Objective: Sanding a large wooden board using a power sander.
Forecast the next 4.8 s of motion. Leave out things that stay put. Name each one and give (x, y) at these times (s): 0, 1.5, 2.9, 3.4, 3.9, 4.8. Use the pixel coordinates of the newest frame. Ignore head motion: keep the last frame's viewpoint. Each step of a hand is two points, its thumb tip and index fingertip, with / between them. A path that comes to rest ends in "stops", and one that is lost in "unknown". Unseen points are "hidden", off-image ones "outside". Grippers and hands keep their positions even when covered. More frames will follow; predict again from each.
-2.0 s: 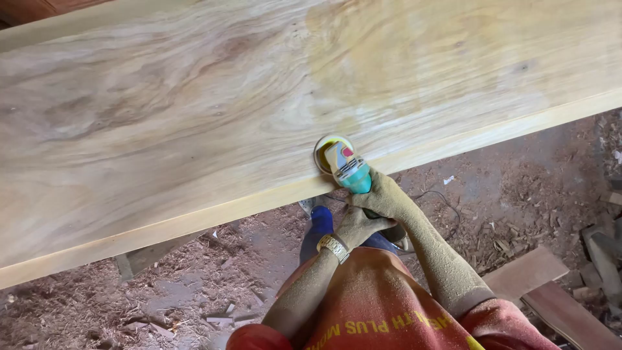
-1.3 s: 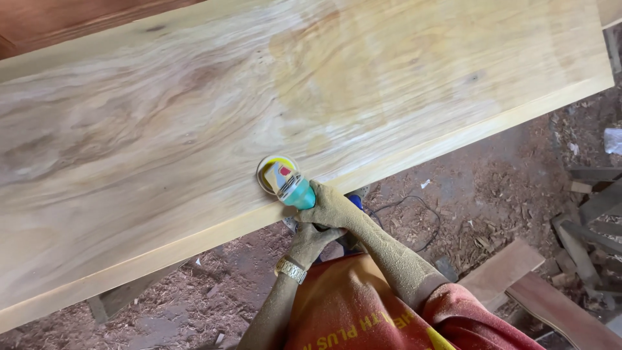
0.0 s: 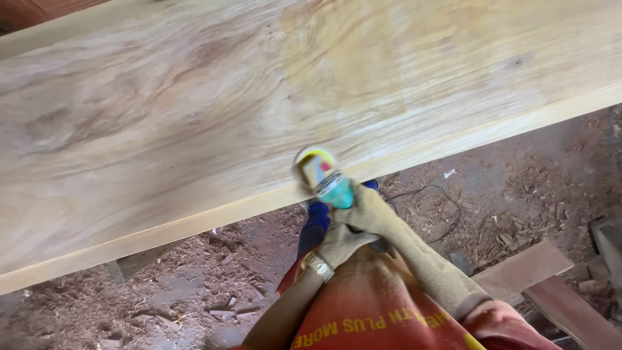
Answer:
teal power sander: (329, 185) (340, 187) (427, 170) (478, 151) (497, 152) (309, 161)
left hand: (379, 238)/(365, 205) (393, 238)/(374, 208) (469, 230)/(438, 187) (508, 218)/(483, 172) (514, 223)/(502, 196) (371, 202)/(347, 173)
right hand: (336, 215)/(345, 185) (349, 215)/(357, 187) (428, 197)/(434, 166) (471, 179)/(476, 160) (482, 175)/(486, 166) (319, 191)/(317, 159)

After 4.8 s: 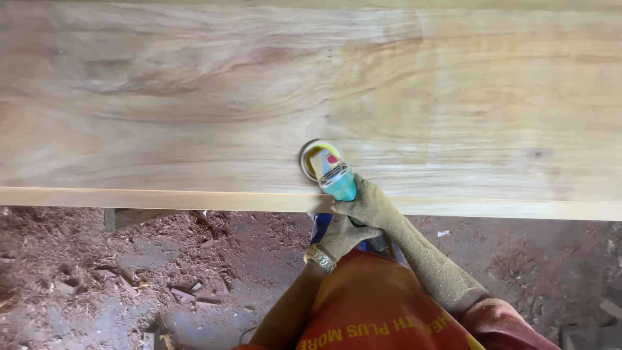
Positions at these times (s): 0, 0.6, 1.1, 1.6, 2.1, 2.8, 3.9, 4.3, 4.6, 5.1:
teal power sander: (335, 178) (325, 180) (349, 184) (378, 187) (412, 193) (446, 198) (454, 192) (349, 170) (318, 165) (324, 164)
left hand: (381, 235)/(366, 200) (370, 230)/(360, 204) (391, 237)/(384, 210) (420, 245)/(414, 218) (450, 257)/(439, 222) (477, 267)/(461, 226) (467, 263)/(448, 215) (388, 231)/(372, 191) (360, 220)/(347, 186) (365, 220)/(354, 185)
right hand: (336, 209)/(343, 178) (324, 210)/(334, 181) (348, 211)/(355, 183) (374, 216)/(385, 188) (404, 221)/(417, 196) (437, 224)/(448, 203) (439, 212)/(449, 202) (344, 196)/(352, 175) (316, 192)/(324, 168) (320, 191)/(331, 165)

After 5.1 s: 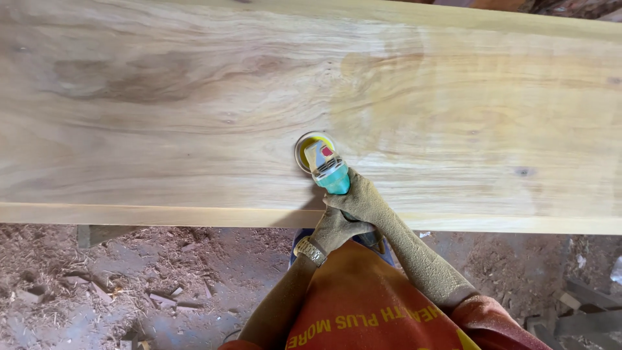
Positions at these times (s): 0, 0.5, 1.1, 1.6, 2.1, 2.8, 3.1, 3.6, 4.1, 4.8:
teal power sander: (329, 172) (368, 181) (399, 184) (422, 188) (452, 191) (475, 193) (404, 173) (336, 168) (339, 166) (378, 175)
left hand: (374, 229)/(360, 193) (408, 241)/(401, 210) (435, 248)/(428, 215) (456, 255)/(445, 218) (482, 259)/(467, 219) (486, 264)/(470, 213) (438, 241)/(420, 197) (385, 222)/(370, 190) (387, 220)/(378, 193) (419, 233)/(406, 198)
right hand: (327, 201)/(336, 172) (363, 208)/(371, 183) (390, 212)/(400, 185) (413, 215)/(422, 192) (444, 216)/(452, 197) (464, 215)/(472, 207) (398, 199)/(408, 181) (336, 198)/(345, 171) (337, 196)/(347, 170) (373, 203)/(381, 174)

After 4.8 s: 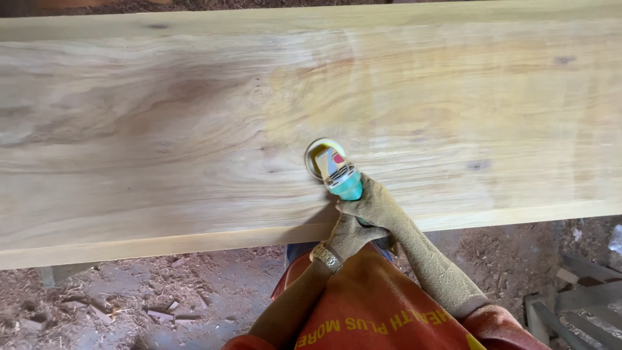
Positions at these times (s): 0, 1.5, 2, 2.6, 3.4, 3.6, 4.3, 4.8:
teal power sander: (342, 179) (423, 182) (456, 185) (338, 161) (259, 159) (263, 158) (300, 168) (325, 171)
left hand: (387, 233)/(373, 198) (453, 248)/(442, 208) (468, 258)/(455, 218) (375, 222)/(356, 183) (306, 208)/(292, 177) (311, 207)/(295, 177) (347, 218)/(342, 195) (367, 224)/(364, 198)
right hand: (340, 207)/(347, 177) (413, 208)/(423, 189) (443, 212)/(448, 201) (332, 189)/(344, 170) (259, 189)/(266, 160) (264, 190)/(273, 161) (299, 198)/(308, 167) (322, 199)/(329, 170)

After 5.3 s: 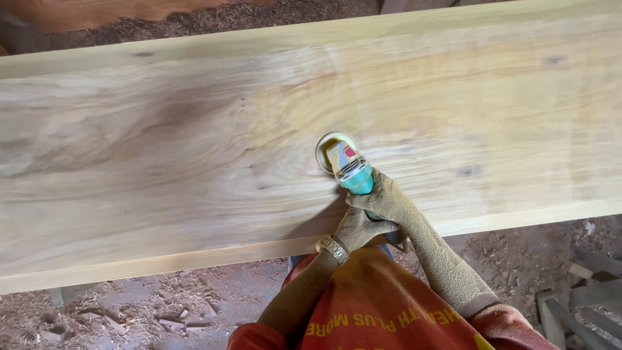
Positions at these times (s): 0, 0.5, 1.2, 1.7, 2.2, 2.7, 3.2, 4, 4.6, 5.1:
teal power sander: (353, 172) (376, 172) (417, 171) (459, 170) (407, 158) (308, 158) (269, 154) (294, 156) (319, 158) (336, 157)
left hand: (397, 228)/(386, 196) (417, 231)/(404, 194) (453, 232)/(437, 195) (487, 238)/(469, 204) (441, 224)/(415, 178) (355, 213)/(333, 174) (320, 203)/(305, 172) (340, 206)/(326, 174) (364, 208)/(354, 179) (380, 211)/(368, 177)
right hand: (349, 201)/(355, 174) (370, 201)/(377, 172) (408, 199)/(414, 177) (450, 195)/(456, 180) (401, 187)/(409, 170) (306, 188)/(312, 162) (270, 184)/(277, 157) (293, 186)/(300, 158) (317, 188)/(325, 159) (333, 186)/(341, 157)

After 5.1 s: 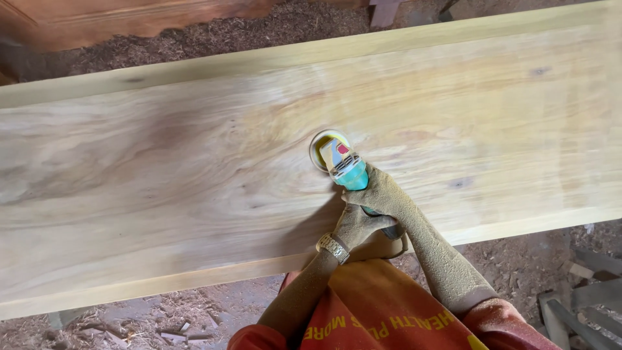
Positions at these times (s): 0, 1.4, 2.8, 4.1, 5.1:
teal power sander: (348, 169) (419, 164) (296, 171) (322, 172) (382, 179)
left hand: (395, 223)/(380, 189) (456, 226)/(437, 185) (349, 218)/(332, 185) (372, 223)/(356, 188) (419, 240)/(405, 202)
right hand: (345, 198)/(352, 169) (410, 192)/(415, 173) (299, 201)/(300, 169) (322, 202)/(326, 170) (374, 205)/(384, 187)

